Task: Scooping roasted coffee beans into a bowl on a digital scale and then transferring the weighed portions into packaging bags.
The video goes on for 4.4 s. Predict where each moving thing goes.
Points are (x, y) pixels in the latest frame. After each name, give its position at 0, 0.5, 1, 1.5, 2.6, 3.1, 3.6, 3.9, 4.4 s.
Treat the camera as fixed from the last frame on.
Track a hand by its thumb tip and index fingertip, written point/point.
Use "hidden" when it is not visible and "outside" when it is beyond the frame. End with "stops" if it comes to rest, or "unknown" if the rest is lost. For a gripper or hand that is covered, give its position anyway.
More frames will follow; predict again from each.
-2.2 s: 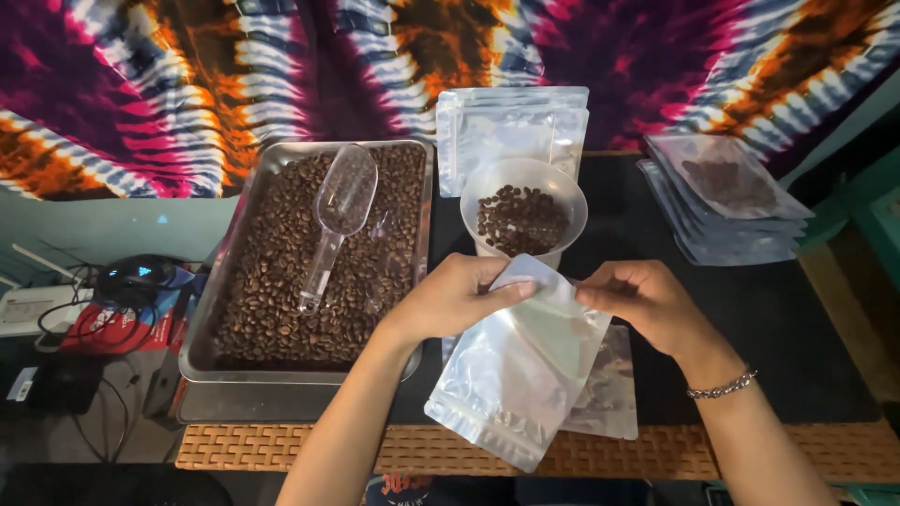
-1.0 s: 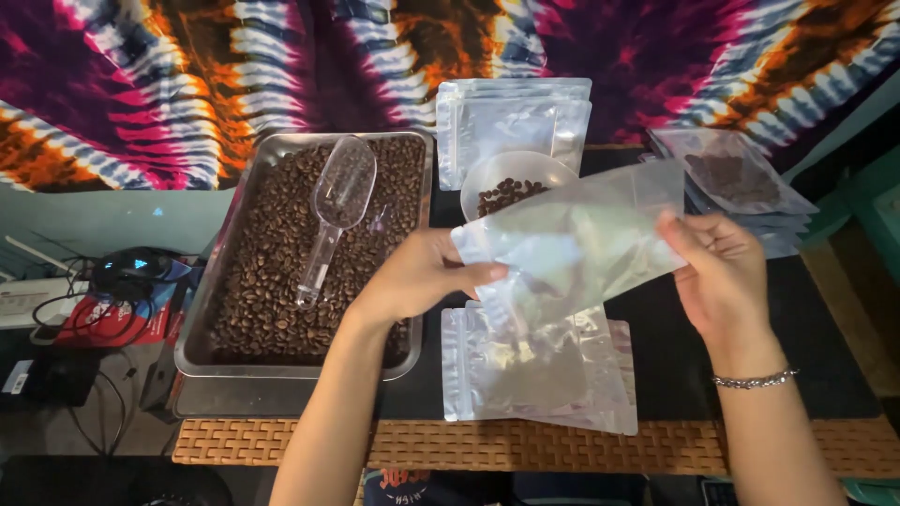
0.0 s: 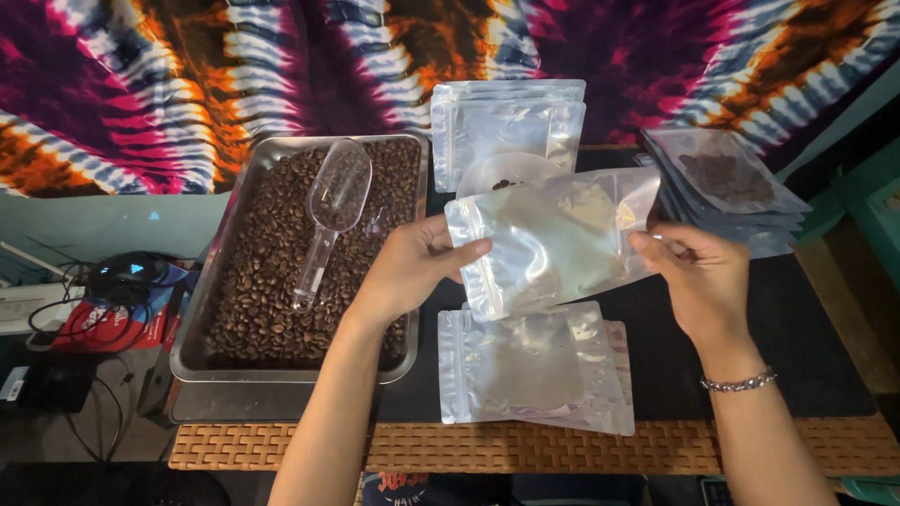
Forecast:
silver zip pouch with clear front: (551, 242) (551, 281) (567, 391) (540, 348) (503, 403) (511, 419) (512, 401) (518, 390) (519, 385)
translucent plastic bowl: (509, 171) (509, 171) (509, 171) (509, 171) (509, 171) (509, 171) (509, 171) (515, 204) (525, 200)
left hand: (486, 245)/(438, 265) (486, 256)/(483, 259) (557, 316)/(532, 318) (543, 291)/(538, 306) (543, 356)/(535, 323) (535, 302)/(572, 345) (512, 315)/(566, 334) (447, 275)/(569, 310) (454, 269)/(573, 305)
right hand: (636, 241)/(643, 229) (671, 225)/(676, 233) (561, 336)/(556, 284) (574, 289)/(577, 251) (570, 368)/(535, 328) (581, 401)/(537, 338) (553, 326)/(527, 303) (571, 199)/(589, 181) (580, 217)/(568, 184)

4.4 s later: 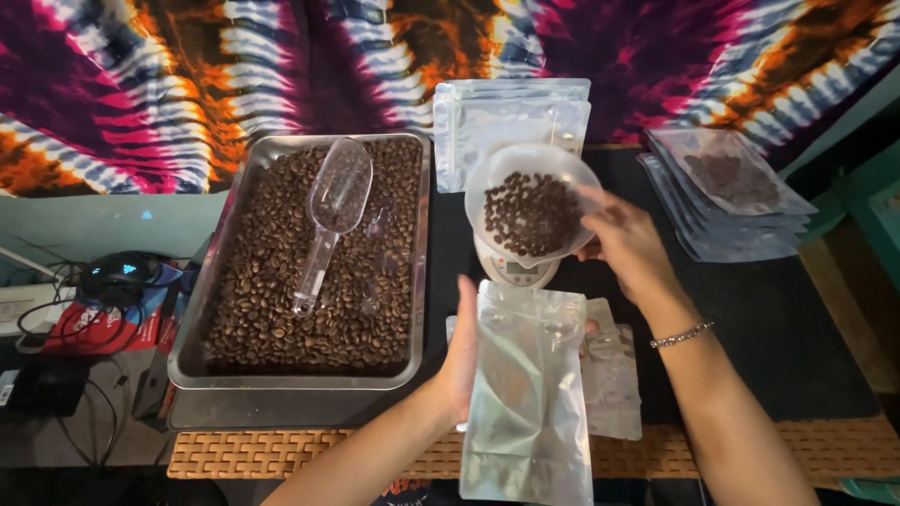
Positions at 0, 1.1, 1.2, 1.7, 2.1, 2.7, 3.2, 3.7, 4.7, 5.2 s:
translucent plastic bowl: (533, 204) (535, 207) (536, 209) (538, 212) (540, 214) (545, 217) (547, 219) (552, 231) (576, 272) (579, 272)
left hand: (461, 275)/(581, 311) (457, 270)/(546, 274) (456, 269)/(544, 272) (456, 278)/(535, 278) (453, 270)/(540, 270) (456, 266)/(543, 261) (459, 266)/(552, 260) (458, 266)/(551, 262) (455, 265)/(546, 267) unknown
right hand: (586, 220)/(574, 187) (594, 223)/(597, 175) (594, 221)/(600, 170) (606, 217)/(610, 173) (613, 226)/(617, 187) (616, 226)/(628, 191) (617, 228)/(629, 192) (625, 245)/(647, 207) (598, 257)/(666, 230) (598, 259)/(668, 233)

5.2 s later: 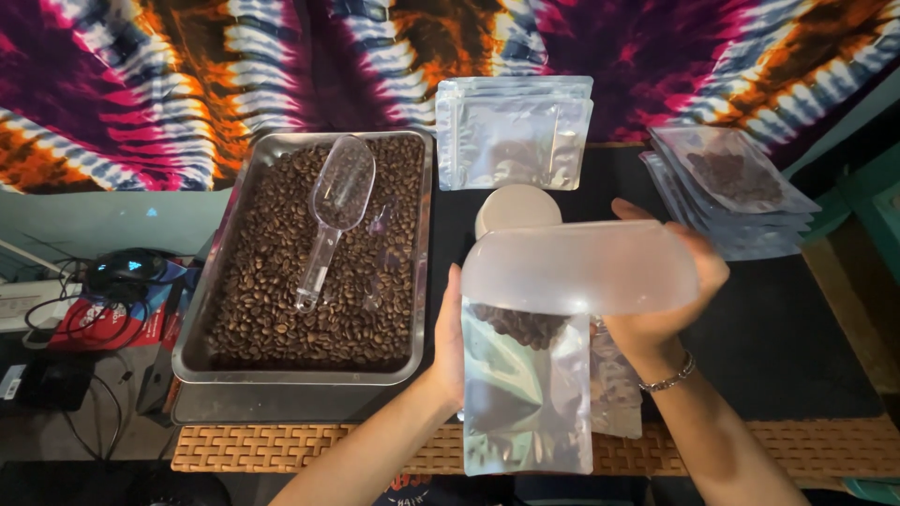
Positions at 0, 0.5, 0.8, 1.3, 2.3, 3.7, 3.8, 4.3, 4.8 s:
silver zip pouch with clear front: (527, 374) (526, 372) (538, 383) (532, 374) (533, 300) (546, 285) (542, 286) (530, 310) (531, 320)
translucent plastic bowl: (579, 268) (602, 233) (609, 157) (538, 205) (552, 192) stops
right hand: (599, 256)/(670, 230) (617, 220)/(705, 209) (638, 209)/(661, 169) (582, 210)/(597, 197) (596, 230)/(603, 238) (563, 208)/(560, 219) (559, 219)/(556, 227) (530, 226)/(522, 243) (525, 248)/(539, 258)

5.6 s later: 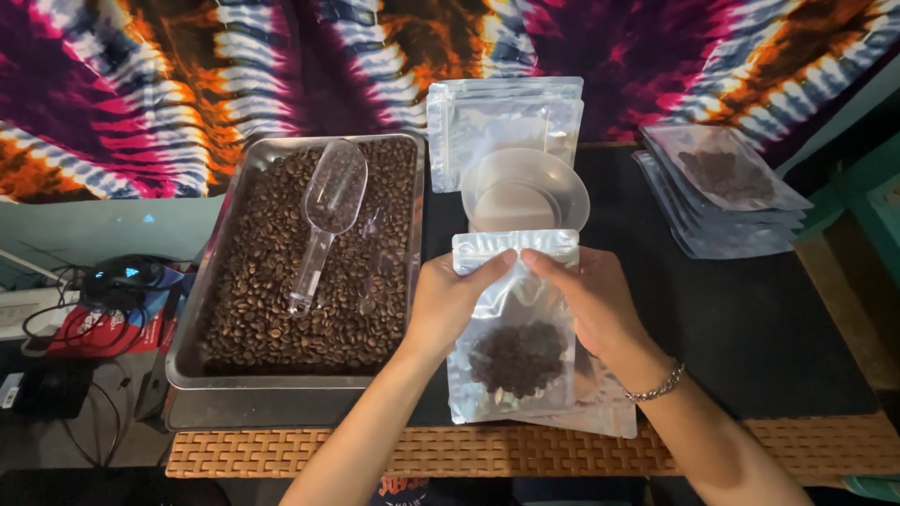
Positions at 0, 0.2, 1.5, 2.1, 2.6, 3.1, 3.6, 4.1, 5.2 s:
silver zip pouch with clear front: (516, 323) (517, 329) (511, 315) (512, 317) (489, 263) (528, 217) (520, 204) (509, 195) (709, 160)
left hand: (518, 257)/(505, 271) (534, 260)/(516, 270) (503, 239)/(502, 254) (480, 246)/(484, 276) (420, 205)/(466, 209) (538, 273)/(530, 260) (516, 254)/(511, 250) (471, 233)/(491, 232) (439, 233)/(494, 244)
right hand: (500, 247)/(520, 267) (511, 258)/(530, 272) (523, 225)/(523, 256) (516, 230)/(525, 249) (501, 312)/(504, 271) (559, 252)/(557, 232) (540, 266)/(548, 220) (565, 236)/(552, 221) (728, 174)/(740, 160)

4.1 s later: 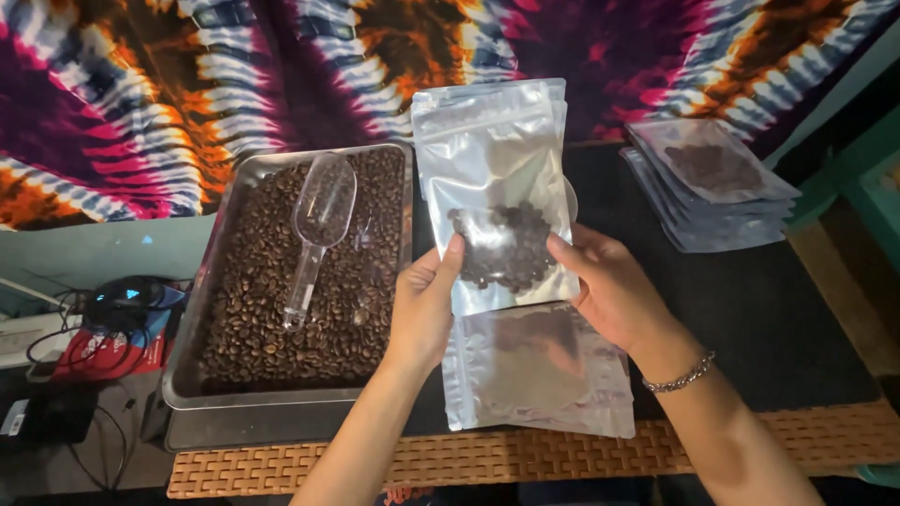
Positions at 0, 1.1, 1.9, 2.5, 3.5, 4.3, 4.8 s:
silver zip pouch with clear front: (496, 200) (696, 155) (690, 155) (707, 154) stops
translucent plastic bowl: (570, 201) (570, 201) (570, 201) (570, 201) (509, 207) stops
silver zip pouch with clear front: (534, 368) (534, 368) (534, 368) (528, 372) (478, 376) stops
left hand: (459, 240)/(480, 238) (426, 242)/(482, 250) (452, 255)/(472, 255) (464, 359)/(446, 316) (420, 231)/(412, 218) (452, 211)/(434, 190) (437, 173)/(445, 214)
right hand: (554, 238)/(541, 224) (716, 167)/(728, 152) (731, 137)/(746, 124) (570, 328)/(567, 298) (544, 210)/(551, 195) (558, 183)/(557, 186) (583, 180)/(542, 199)

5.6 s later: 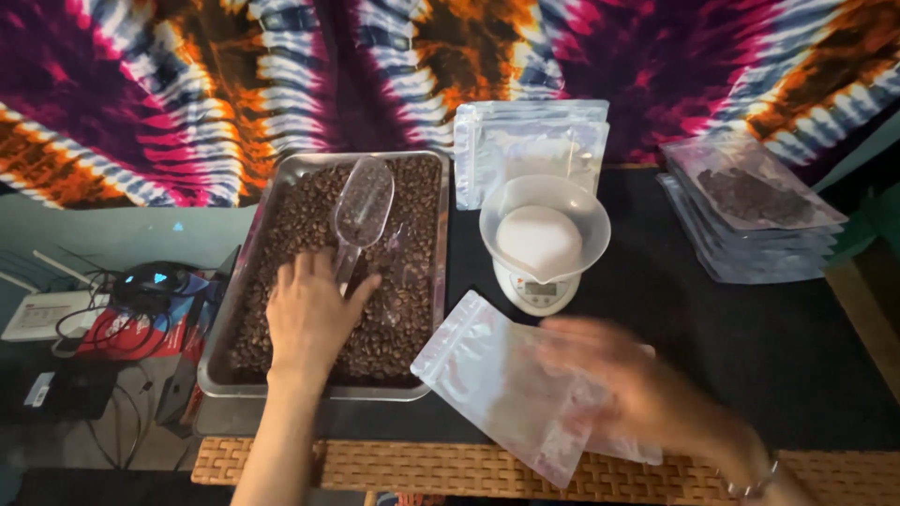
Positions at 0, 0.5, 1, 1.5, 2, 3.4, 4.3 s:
clear plastic scoop: (357, 228) (345, 230) (208, 313) (303, 266) (361, 223) (412, 231) (484, 222)
silver zip pouch with clear front: (509, 387) (561, 385) stops
left hand: (378, 277)/(324, 251) (321, 270)/(302, 278) (154, 350)/(153, 351) (283, 284)/(261, 298) (349, 243)/(333, 237) (387, 282)/(366, 279) (450, 254)/(441, 231)
right hand: (564, 424)/(539, 356) (636, 358)/(629, 357) (694, 306)/(669, 315) (695, 298)/(668, 306) (702, 293)/(674, 304) (686, 298)/(662, 306) (689, 295)/(666, 302)

